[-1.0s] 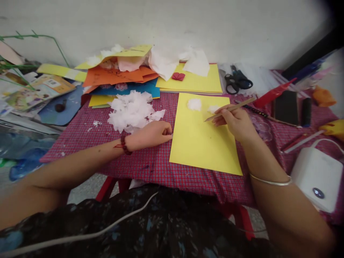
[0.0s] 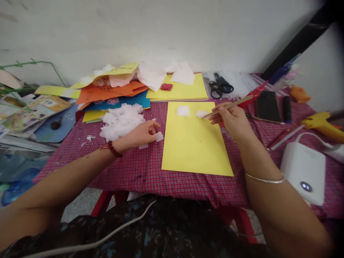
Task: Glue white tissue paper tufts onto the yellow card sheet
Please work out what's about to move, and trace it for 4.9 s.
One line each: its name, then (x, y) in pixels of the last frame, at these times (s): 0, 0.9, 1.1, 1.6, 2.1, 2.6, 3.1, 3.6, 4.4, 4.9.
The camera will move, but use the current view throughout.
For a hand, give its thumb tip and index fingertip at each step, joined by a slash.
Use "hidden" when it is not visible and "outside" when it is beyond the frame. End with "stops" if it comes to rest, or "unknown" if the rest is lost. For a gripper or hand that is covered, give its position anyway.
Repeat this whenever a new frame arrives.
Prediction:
wooden stick tool: (227, 108) (238, 102) (232, 106) (223, 110) (214, 115) (220, 112) (220, 112) (229, 110) (226, 110) (225, 110)
small white tissue piece: (159, 136) (201, 120) (202, 120) (204, 117) (202, 115) (202, 116) (201, 114) (201, 114) (201, 114) hidden
small white tissue piece: hidden hidden hidden hidden hidden hidden hidden hidden (153, 119) (196, 116)
left hand: (156, 139)/(160, 132) (196, 120)/(196, 122) (198, 119)/(197, 122) (199, 117)/(198, 119) (195, 111)/(197, 113) (199, 121)/(199, 116) (186, 85)/(190, 81) (149, 120)/(152, 121) (155, 119)/(153, 119) (192, 118)/(196, 116)
right hand: (216, 105)/(214, 111) (228, 98)/(223, 105) (222, 102)/(220, 109) (214, 109)/(212, 113) (209, 115)/(205, 117) (213, 112)/(209, 115) (213, 111)/(211, 115) (219, 110)/(216, 111) (218, 111)/(214, 112) (217, 106)/(215, 110)

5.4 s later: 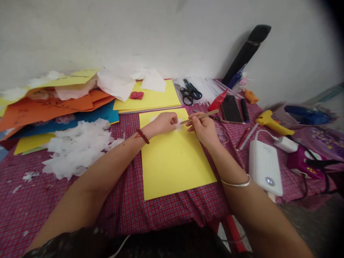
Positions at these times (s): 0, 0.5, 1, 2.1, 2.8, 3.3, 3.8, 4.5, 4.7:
wooden stick tool: (199, 118) (192, 121) (188, 126) (193, 123) (189, 125) (201, 120) (190, 125) (195, 122) (197, 121)
small white tissue piece: hidden hidden hidden hidden hidden hidden (119, 145) (131, 133) (155, 125)
left hand: (173, 126)/(176, 125) (176, 125)/(175, 124) (174, 131)/(177, 122) (118, 144)/(122, 141) (106, 136)/(108, 138) (125, 135)/(126, 133) (118, 149)/(116, 144) (134, 133)/(131, 134) (156, 127)/(156, 120)
right hand: (191, 115)/(190, 118) (186, 121)/(185, 123) (183, 127)/(180, 127) (183, 127)/(181, 127) (178, 127)/(179, 127) (189, 121)/(188, 122) (179, 126)/(179, 127) (184, 122)/(185, 123) (187, 120)/(188, 121)

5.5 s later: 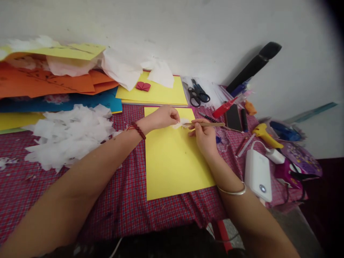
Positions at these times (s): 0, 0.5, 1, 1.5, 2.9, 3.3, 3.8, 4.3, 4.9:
wooden stick tool: (203, 125) (209, 124) (203, 125) (193, 130) (204, 127) (199, 130) (188, 133) (186, 133) (213, 128)
right hand: (194, 122)/(192, 123) (199, 122)/(197, 123) (194, 123)/(191, 125) (188, 129)/(183, 128) (196, 124)/(192, 126) (192, 128)/(187, 127) (186, 137)/(179, 136) (185, 138)/(179, 136) (203, 125)/(198, 123)

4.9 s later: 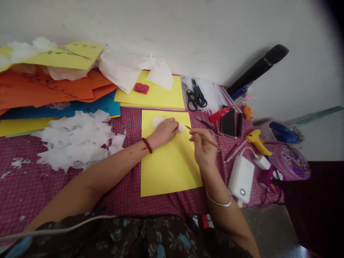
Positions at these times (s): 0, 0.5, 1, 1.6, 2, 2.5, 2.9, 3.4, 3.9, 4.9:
wooden stick tool: (203, 138) (202, 138) (203, 157) (186, 145) (198, 135) (190, 130) (189, 126) (191, 128) (187, 133) (196, 133)
small white tissue piece: hidden hidden hidden (110, 158) (104, 148) (168, 124) (166, 128) (174, 129) stops
left hand: (175, 128)/(176, 132) (157, 113)/(166, 105) (105, 156)/(111, 154) (108, 161)/(110, 163) (102, 145)/(102, 149) (167, 119)/(166, 120) (162, 126)/(164, 126) (166, 130)/(169, 132) (167, 128)/(168, 130) (166, 128)/(168, 126)
right hand: (195, 134)/(190, 131) (194, 138)/(192, 140) (194, 156)/(191, 156) (176, 147)/(174, 147) (190, 133)/(188, 132) (181, 127)/(179, 129) (183, 124)/(182, 125) (185, 125)/(183, 125) (183, 131)/(180, 132) (191, 130)/(187, 131)

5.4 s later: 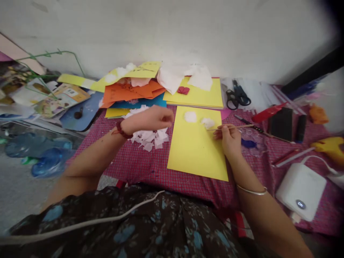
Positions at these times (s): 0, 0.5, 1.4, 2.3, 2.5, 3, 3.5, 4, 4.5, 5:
wooden stick tool: (230, 128) (230, 127) (232, 136) (232, 137) (233, 136) (240, 126) (229, 124) (227, 124) (234, 122) (229, 125)
small white tissue piece: hidden (157, 127) (213, 129) (213, 129) (213, 131) (200, 121) (196, 128) (210, 127) (211, 123) (210, 123)
left hand: (169, 125)/(170, 126) (162, 129)/(161, 130) (214, 132)/(211, 131) (210, 128)/(209, 132) (213, 128)/(209, 132) (200, 119)/(197, 121) (192, 127)/(192, 129) (205, 127)/(206, 129) (203, 124)/(205, 125) (204, 123)/(205, 124)
right hand: (223, 124)/(220, 128) (224, 124)/(220, 128) (214, 130)/(214, 133) (213, 130)/(213, 135) (214, 130)/(214, 134) (232, 123)/(231, 126) (220, 120)/(220, 123) (219, 120)/(219, 122) (228, 119)/(227, 121) (220, 123)/(220, 125)

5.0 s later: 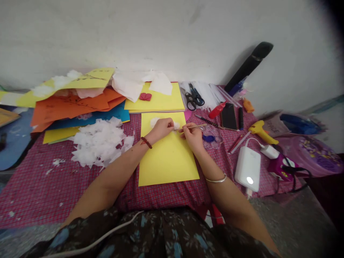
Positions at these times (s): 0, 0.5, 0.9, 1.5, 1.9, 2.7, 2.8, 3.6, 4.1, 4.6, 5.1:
small white tissue piece: hidden hidden hidden hidden hidden hidden hidden hidden hidden (117, 139) (168, 131)
left hand: (171, 128)/(172, 129) (171, 128)/(172, 128) (170, 129)/(171, 128) (173, 132)/(173, 126) (171, 127)/(172, 126) (160, 110)/(162, 110) (145, 117)/(147, 119) (125, 144)/(127, 147) (124, 154)/(129, 145) (123, 137)/(124, 140) (169, 135)/(170, 137)

